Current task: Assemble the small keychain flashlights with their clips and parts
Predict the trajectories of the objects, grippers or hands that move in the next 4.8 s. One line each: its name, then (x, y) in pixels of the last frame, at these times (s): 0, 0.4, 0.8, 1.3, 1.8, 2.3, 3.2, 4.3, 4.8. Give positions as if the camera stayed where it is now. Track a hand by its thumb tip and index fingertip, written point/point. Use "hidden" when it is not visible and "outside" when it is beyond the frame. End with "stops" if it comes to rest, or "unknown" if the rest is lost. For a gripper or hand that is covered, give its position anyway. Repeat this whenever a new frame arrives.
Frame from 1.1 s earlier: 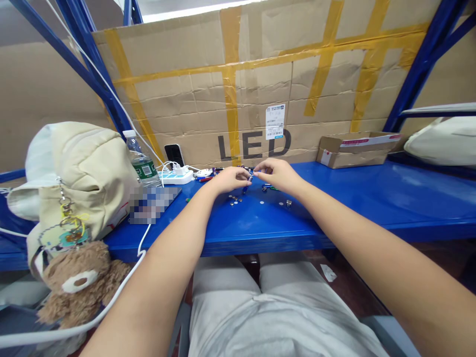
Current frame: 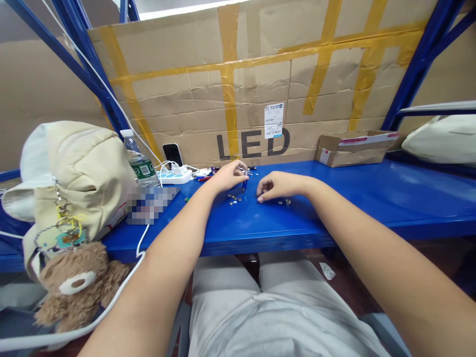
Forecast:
blue keychain flashlight: (245, 181) (245, 183) (252, 178) (252, 179) (250, 180) (251, 180) (250, 175) (251, 169) (257, 166)
flashlight end cap with metal clip: hidden hidden (263, 188) (263, 188) (263, 187) (258, 177) (259, 176) (260, 171) (263, 166)
left hand: (249, 179)/(247, 171) (250, 181)/(248, 175) (254, 189)/(257, 178) (256, 189)/(259, 178) (253, 186)/(254, 180) (253, 187)/(256, 181) (255, 177)/(259, 175) (257, 172)/(260, 170) (260, 169)/(264, 167)
right hand: (260, 200)/(258, 197) (263, 202)/(263, 202) (257, 179)/(261, 183) (257, 182)/(260, 182) (268, 189)/(261, 190) (261, 175)/(264, 168) (256, 176)/(261, 177) (257, 165)/(262, 176) (260, 165)/(266, 169)

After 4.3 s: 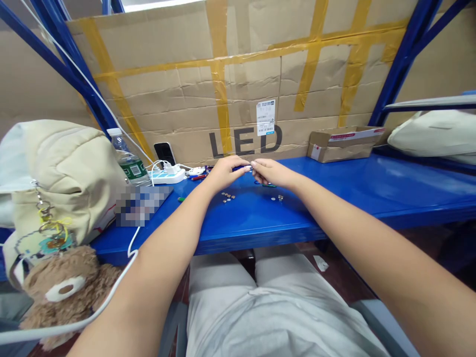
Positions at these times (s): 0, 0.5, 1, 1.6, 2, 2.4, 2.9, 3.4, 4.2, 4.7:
blue keychain flashlight: (245, 167) (250, 163) (250, 163) (248, 167) (248, 172) (248, 172) (250, 175) (251, 174) (248, 173) hidden
flashlight end cap with metal clip: (253, 169) (256, 163) (255, 159) (253, 161) (253, 162) (253, 163) (253, 163) (253, 163) hidden hidden
left hand: (250, 170)/(253, 168) (253, 167)/(257, 165) (255, 166)/(255, 164) (252, 169)/(254, 167) (253, 172)/(258, 168) (253, 171)/(259, 169) (255, 175)/(260, 173) (255, 178)/(261, 175) (248, 180)/(250, 180) (251, 185)/(242, 187)
right hand: (250, 162)/(256, 174) (253, 163)/(259, 166) (253, 158)/(256, 169) (253, 158)/(256, 169) (254, 157)/(254, 169) (253, 156)/(254, 168) (253, 159)/(256, 171) (254, 158)/(258, 171) (257, 166)/(258, 174) (257, 181)/(260, 179)

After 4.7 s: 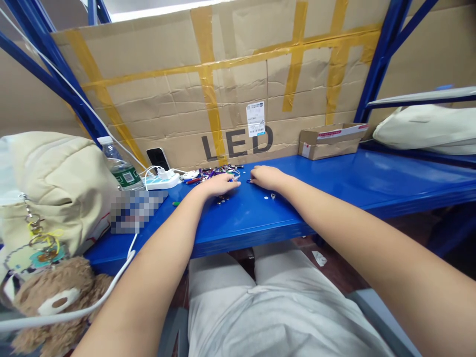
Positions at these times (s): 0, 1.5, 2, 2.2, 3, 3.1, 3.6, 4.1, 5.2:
blue keychain flashlight: (251, 180) (240, 173) (241, 174) (241, 173) (240, 177) (241, 177) (241, 172) stops
left hand: (243, 185)/(234, 188) (238, 176)/(242, 177) (245, 178)/(245, 171) (246, 171)/(246, 173) (246, 178)/(246, 176) (246, 179)/(247, 174) (247, 172)/(245, 172) stops
right hand: (250, 181)/(252, 180) (241, 162)/(248, 178) (243, 168)/(250, 177) (245, 169)/(251, 176) (242, 167)/(248, 178) (242, 168)/(248, 179) (243, 164)/(249, 173) stops

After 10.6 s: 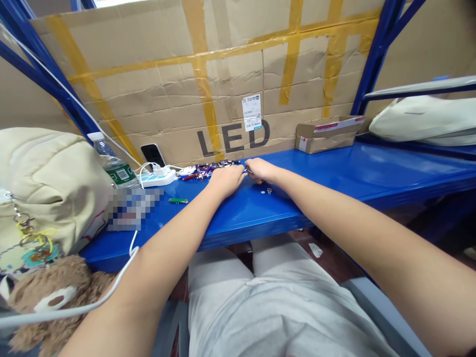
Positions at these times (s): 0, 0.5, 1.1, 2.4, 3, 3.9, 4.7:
blue keychain flashlight: (245, 171) (239, 165) (234, 165) (238, 170) (240, 168) hidden hidden
left hand: (246, 174)/(240, 174) (243, 165)/(242, 172) (239, 166)/(235, 172) (237, 174)/(235, 174) (237, 172)/(235, 173) (221, 168)/(215, 158) (188, 198)/(187, 195)
right hand: (246, 166)/(249, 170) (238, 163)/(245, 170) (235, 171)/(240, 172) (242, 170)/(245, 173) (243, 170)/(245, 175) (251, 162)/(251, 166) (251, 166)/(253, 169)

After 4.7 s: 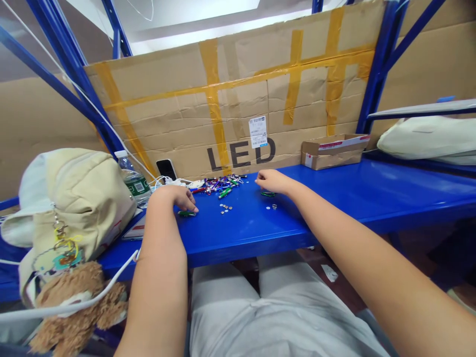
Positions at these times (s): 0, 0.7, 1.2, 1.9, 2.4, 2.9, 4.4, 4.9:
green keychain flashlight: (187, 213) (205, 203) (222, 194) (240, 187) (236, 184) (226, 191) (233, 187) (230, 186)
left hand: (197, 211)/(196, 208) (202, 208)/(204, 204) (216, 198)/(220, 194) (242, 195)/(243, 190) (236, 189)/(239, 185) (227, 187)/(229, 181) (233, 192)/(238, 188) (229, 192)/(232, 187)
right hand: (257, 181)/(259, 184) (230, 207)/(231, 206) (232, 202)/(231, 204) (242, 185)/(246, 189) (246, 182)/(242, 181) (232, 205)/(231, 206) (242, 192)/(235, 186) (226, 212)/(221, 211)

